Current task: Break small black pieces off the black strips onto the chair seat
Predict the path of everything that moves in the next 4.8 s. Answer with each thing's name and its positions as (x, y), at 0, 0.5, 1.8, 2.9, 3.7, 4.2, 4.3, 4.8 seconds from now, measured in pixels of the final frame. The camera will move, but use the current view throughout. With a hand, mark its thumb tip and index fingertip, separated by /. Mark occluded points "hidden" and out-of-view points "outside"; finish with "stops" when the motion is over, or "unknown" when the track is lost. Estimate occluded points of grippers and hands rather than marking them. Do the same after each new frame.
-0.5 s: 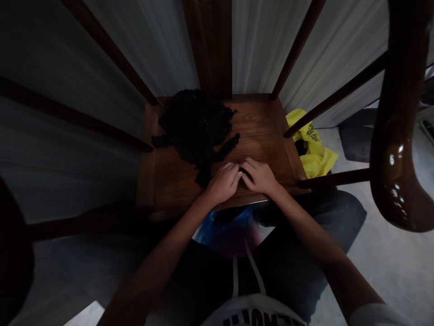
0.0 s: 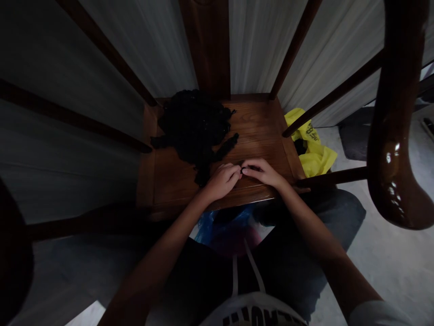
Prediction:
black strip: (242, 170) (240, 177) (229, 174) (236, 172) (237, 174) (231, 175) (232, 175) (235, 177)
left hand: (240, 172)/(240, 180) (242, 178)/(238, 186) (227, 160)/(236, 160) (231, 170)/(235, 170) (237, 178)/(236, 174) (236, 177)/(237, 170) (237, 177)/(239, 172) (237, 180)/(240, 176)
right hand: (242, 172)/(242, 176) (246, 177)/(250, 180) (238, 176)/(236, 174) (238, 176)/(235, 163) (240, 176)/(231, 170) (238, 177)/(233, 173) (239, 176)/(233, 174) (239, 178)/(237, 175)

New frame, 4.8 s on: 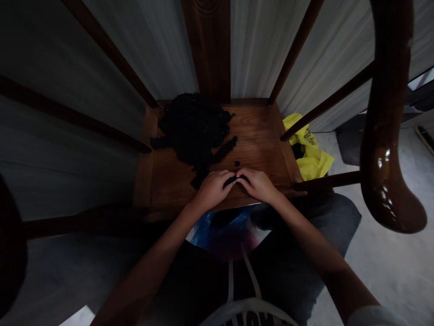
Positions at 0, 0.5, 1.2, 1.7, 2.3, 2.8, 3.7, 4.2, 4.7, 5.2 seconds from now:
black strip: (233, 179) (232, 182) (225, 192) (230, 187) (228, 188) (230, 186) (241, 184) (239, 194) (229, 183) (235, 173)
small black piece: (237, 163) (237, 163) (237, 163) (237, 163) (237, 163) (237, 163) (237, 163) (237, 163) (237, 163) (243, 149)
left hand: (235, 182)/(238, 178) (233, 178)/(236, 180) (233, 188)/(234, 191) (233, 180)/(238, 180) (231, 178)/(238, 176) (229, 178)/(236, 174) (241, 183)/(239, 185) (240, 187)/(236, 198) (227, 175)/(234, 180) (234, 184)/(237, 165)
right hand: (237, 180)/(235, 177) (237, 184)/(235, 181) (234, 191)/(232, 188) (236, 184)/(236, 182) (231, 185)/(236, 184) (236, 185)/(240, 186) (238, 178)/(242, 184) (241, 184)/(242, 192) (248, 166)/(247, 165) (251, 158)/(249, 152)

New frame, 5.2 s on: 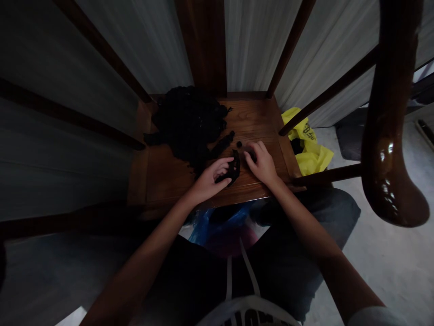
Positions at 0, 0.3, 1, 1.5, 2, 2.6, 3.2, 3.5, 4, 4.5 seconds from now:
black strip: (232, 169) (231, 169) (230, 174) (232, 175) (232, 176) (237, 176) (237, 177) (235, 178) stops
small black piece: hidden hidden hidden (232, 167) (217, 162) stops
left hand: (231, 180)/(234, 161) (232, 179)/(231, 163) (230, 174)/(231, 171) (232, 178)/(235, 174) (235, 180)/(238, 174) (233, 179)/(234, 176) (231, 180)/(237, 174) (231, 179)/(236, 175) (230, 179)/(235, 179) (229, 178)/(235, 180)
right hand: (249, 153)/(246, 147) (240, 178)/(235, 169) (234, 183)/(232, 176) (236, 179)/(233, 171) (237, 179)/(239, 180) (237, 179)/(241, 183) (235, 179)/(240, 183) (235, 181)/(237, 186) (236, 181)/(237, 188) (236, 181)/(243, 188)

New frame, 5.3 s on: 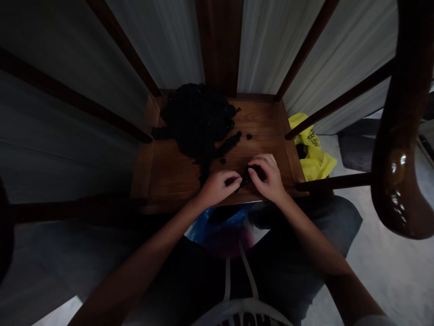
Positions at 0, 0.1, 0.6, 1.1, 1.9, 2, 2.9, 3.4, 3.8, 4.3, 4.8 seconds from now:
black strip: (245, 177) (245, 180) (241, 180) (239, 179) (245, 189) (246, 186) (241, 188) (245, 193) (244, 190) stops
right hand: (250, 172)/(247, 167) (248, 176)/(245, 174) (244, 185)/(240, 180) (241, 184)/(238, 176) (243, 188)/(243, 186) (244, 190)/(243, 187) (243, 179)/(249, 184) (244, 186)/(247, 186) (244, 183)/(249, 188) (245, 180)/(248, 185) (245, 178)/(249, 185)

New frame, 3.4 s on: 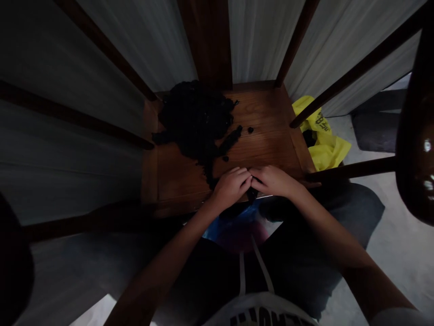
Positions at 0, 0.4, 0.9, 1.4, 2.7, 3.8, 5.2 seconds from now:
black strip: (252, 190) (250, 187) (250, 187) (250, 185) (249, 181) (242, 177) (238, 176)
left hand: (250, 180)/(249, 186) (248, 178)/(247, 187) (248, 174)/(244, 183) (249, 174)/(246, 183) (245, 170)/(240, 181) (246, 174)/(246, 174) (242, 166)/(245, 167)
right hand: (250, 183)/(253, 183) (249, 181)/(255, 185) (251, 178)/(253, 182) (250, 175)/(255, 182) (250, 170)/(252, 178) (248, 174)/(246, 169) (249, 167)/(251, 163)

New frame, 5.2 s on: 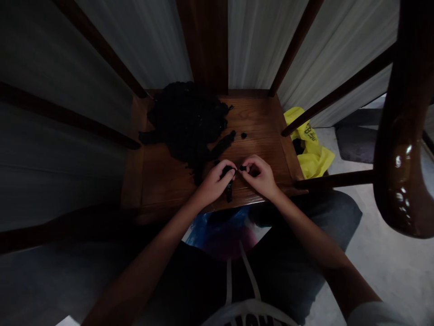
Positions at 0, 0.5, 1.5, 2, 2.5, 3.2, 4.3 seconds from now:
black strip: (229, 180) (233, 180) (238, 175) (242, 180) stops
small black piece: (244, 168) (250, 155) (241, 152) stops
left hand: (234, 170)/(237, 171) (233, 168)/(240, 168) (230, 172)/(234, 167) (238, 182)/(237, 186) (238, 184)/(236, 188) (236, 182)/(239, 177) (236, 183)/(237, 186)
right hand: (241, 171)/(243, 167) (250, 157)/(247, 153) (242, 175)/(243, 175) (258, 171)/(256, 176) (242, 190)/(239, 186) (241, 182)/(243, 186) (247, 186)/(242, 174)

